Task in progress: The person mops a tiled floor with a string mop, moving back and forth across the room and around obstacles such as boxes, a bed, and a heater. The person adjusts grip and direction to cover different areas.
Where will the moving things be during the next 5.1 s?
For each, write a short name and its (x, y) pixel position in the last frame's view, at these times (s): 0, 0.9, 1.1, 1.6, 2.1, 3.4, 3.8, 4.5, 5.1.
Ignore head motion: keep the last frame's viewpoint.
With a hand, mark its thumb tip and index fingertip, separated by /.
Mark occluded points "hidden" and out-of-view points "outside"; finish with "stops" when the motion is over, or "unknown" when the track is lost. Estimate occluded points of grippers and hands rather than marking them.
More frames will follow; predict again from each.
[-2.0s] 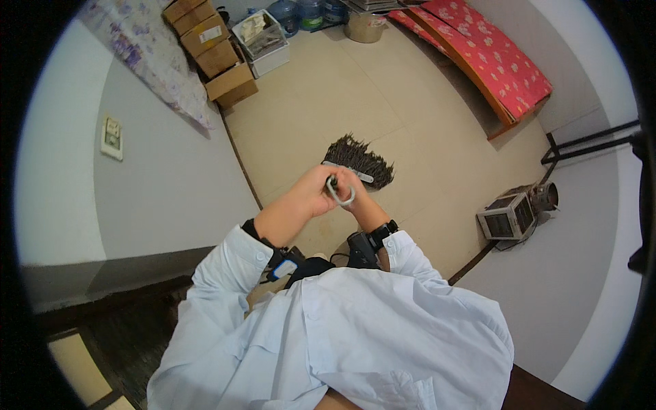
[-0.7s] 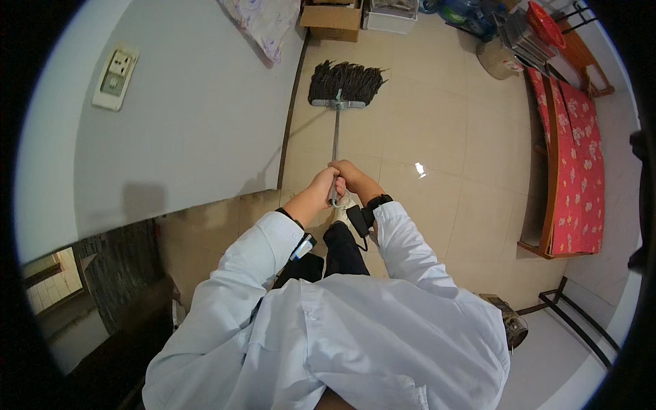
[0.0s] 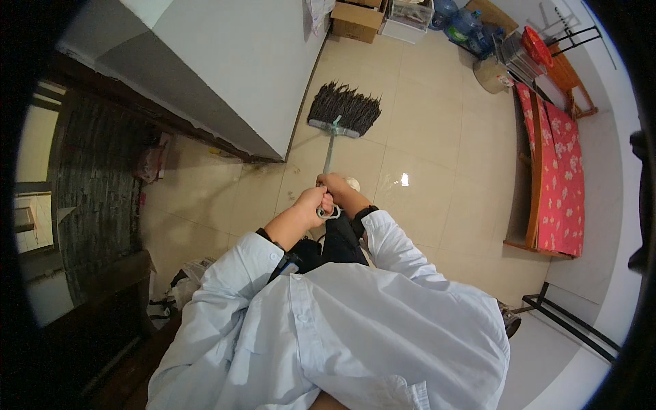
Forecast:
string mop with gray handle: (336, 127) (350, 54) (351, 37) (340, 78) (332, 145) (489, 62) (477, 47) (466, 11) (473, 27)
left hand: (326, 185)/(327, 191) (337, 99)/(339, 104) (338, 94)/(340, 98) (323, 148)/(326, 154) (357, 165)/(353, 166) (478, 76)/(477, 75) (468, 73)/(466, 69) (454, 23)/(452, 22) (484, 72)/(481, 70)
right hand: (318, 179)/(319, 184) (332, 95)/(331, 98) (333, 89)/(333, 92) (317, 146)/(318, 150) (344, 190)/(343, 184) (466, 73)/(462, 77) (455, 70)/(453, 70) (447, 24)/(445, 25) (467, 69)/(466, 71)

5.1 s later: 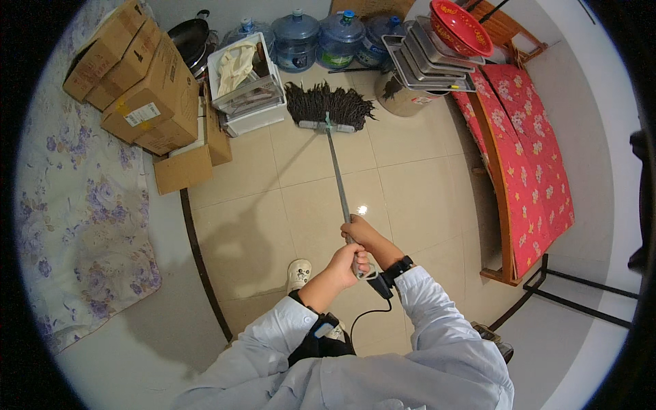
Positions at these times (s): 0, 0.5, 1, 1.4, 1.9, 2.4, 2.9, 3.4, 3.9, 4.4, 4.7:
string mop with gray handle: (328, 127) (347, 103) (367, 99) (377, 143) (381, 112) (373, 139) (390, 283) (416, 347) (483, 201) (405, 154) (403, 191)
left hand: (362, 245)/(357, 248) (351, 186)/(343, 186) (378, 192)/(380, 191) (384, 256)/(383, 257) (375, 187)/(370, 188) (366, 241)/(369, 254) (418, 347)/(416, 349) (508, 356)/(508, 358) (523, 243)/(517, 246) (377, 222)/(373, 225) (366, 274)/(362, 278)
right hand: (342, 225)/(343, 224) (334, 167)/(338, 161) (364, 164)/(370, 156) (366, 226)/(370, 216) (360, 167)/(368, 160) (360, 228)/(365, 217) (394, 321)/(390, 323) (477, 320)/(468, 317) (494, 239)/(484, 235) (372, 210)/(368, 212) (361, 259)/(367, 245)

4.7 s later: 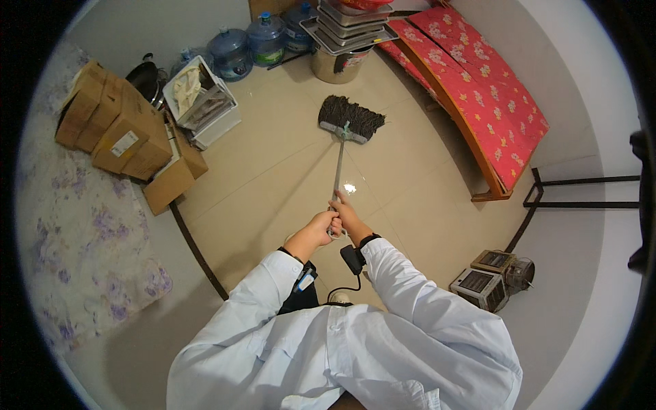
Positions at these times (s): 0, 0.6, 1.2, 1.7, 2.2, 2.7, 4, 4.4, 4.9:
string mop with gray handle: (343, 132) (390, 242) (400, 304) (360, 401) outside outside outside outside outside
left hand: (337, 213)/(334, 215) (403, 297)/(405, 300) (409, 357)/(410, 360) outside outside outside outside outside outside
right hand: (331, 202)/(335, 192) (394, 295)/(388, 289) (395, 342)/(391, 335) outside/(361, 407) outside outside outside outside (302, 399)/(304, 392)

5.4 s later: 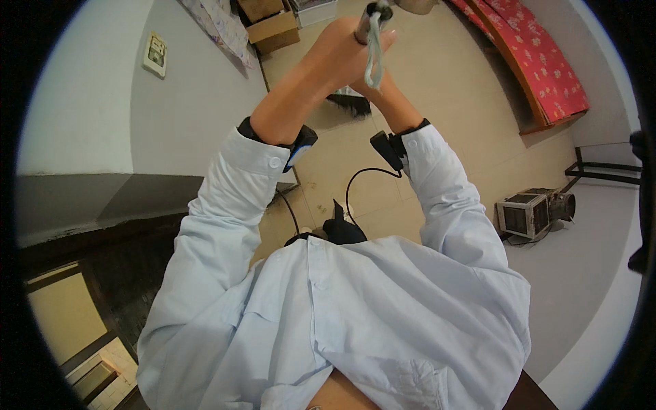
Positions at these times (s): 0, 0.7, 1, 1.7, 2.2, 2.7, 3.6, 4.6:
string mop with gray handle: (351, 99) (331, 120) (383, 141) (516, 181) (502, 200) (436, 220) (395, 256) (450, 260)
left hand: (392, 43)/(364, 52) (389, 168)/(379, 164) (458, 185)/(438, 176) (579, 249)/(573, 227) (472, 224)/(471, 214) (399, 230)/(398, 218) (446, 303)/(433, 282) (412, 286)/(409, 280)
right hand: (340, 55)/(343, 52) (350, 153)/(352, 149) (408, 155)/(404, 156) (534, 179)/(531, 173) (467, 190)/(465, 194) (397, 205)/(404, 206) (413, 224)/(414, 220) (419, 251)/(417, 254)

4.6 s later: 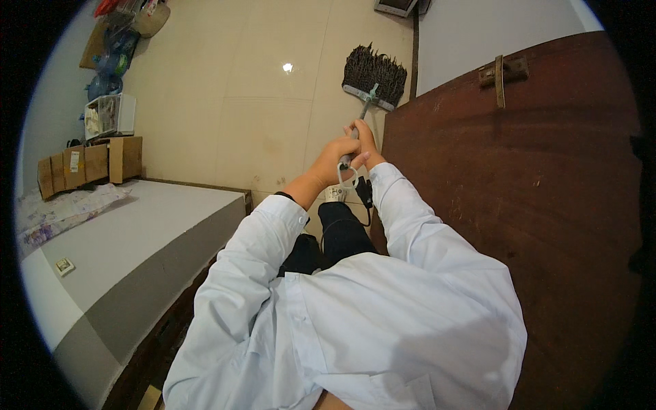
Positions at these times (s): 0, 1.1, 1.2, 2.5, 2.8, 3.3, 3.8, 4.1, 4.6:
string mop with gray handle: (370, 96) (293, 229) (289, 232) (239, 178) (261, 204) (222, 264) (210, 311) (198, 289) (228, 226)
left hand: (363, 157)/(354, 158) (293, 285)/(280, 282) (291, 288)/(277, 284) (277, 233)/(268, 238) (314, 240)/(300, 242) (255, 286)/(246, 287) (165, 344)/(167, 322) (200, 280)/(201, 278) (309, 261)/(294, 257)
right hand: (350, 125)/(354, 129) (280, 222)/(284, 214) (277, 223)/(281, 214) (253, 204)/(261, 198) (283, 223)/(286, 214) (252, 242)/(254, 228) (182, 251)/(181, 228) (207, 243)/(206, 220) (274, 235)/(280, 220)

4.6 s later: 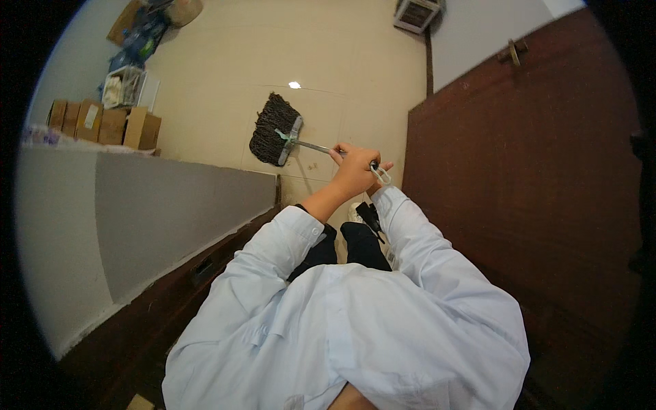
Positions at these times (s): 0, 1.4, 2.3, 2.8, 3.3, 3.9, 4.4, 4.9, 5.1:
string mop with gray handle: (290, 140) (502, 282) (396, 169) (428, 196) (418, 209) (380, 261) (359, 341) (362, 368) (365, 376)
left hand: (389, 167)/(371, 166) (501, 307)/(495, 298) (403, 256)/(402, 247) (404, 277)/(403, 259) (406, 245)/(398, 236) (372, 320)/(366, 316) (359, 366)/(356, 361) (389, 383)/(383, 371) (406, 402)/(397, 390)
right hand: (335, 163)/(339, 152) (463, 246)/(447, 218) (383, 208)/(386, 206) (389, 247)/(393, 226) (392, 228)/(384, 221) (352, 291)/(351, 284) (341, 347)/(341, 339) (347, 335)/(341, 332) (350, 338)/(346, 338)

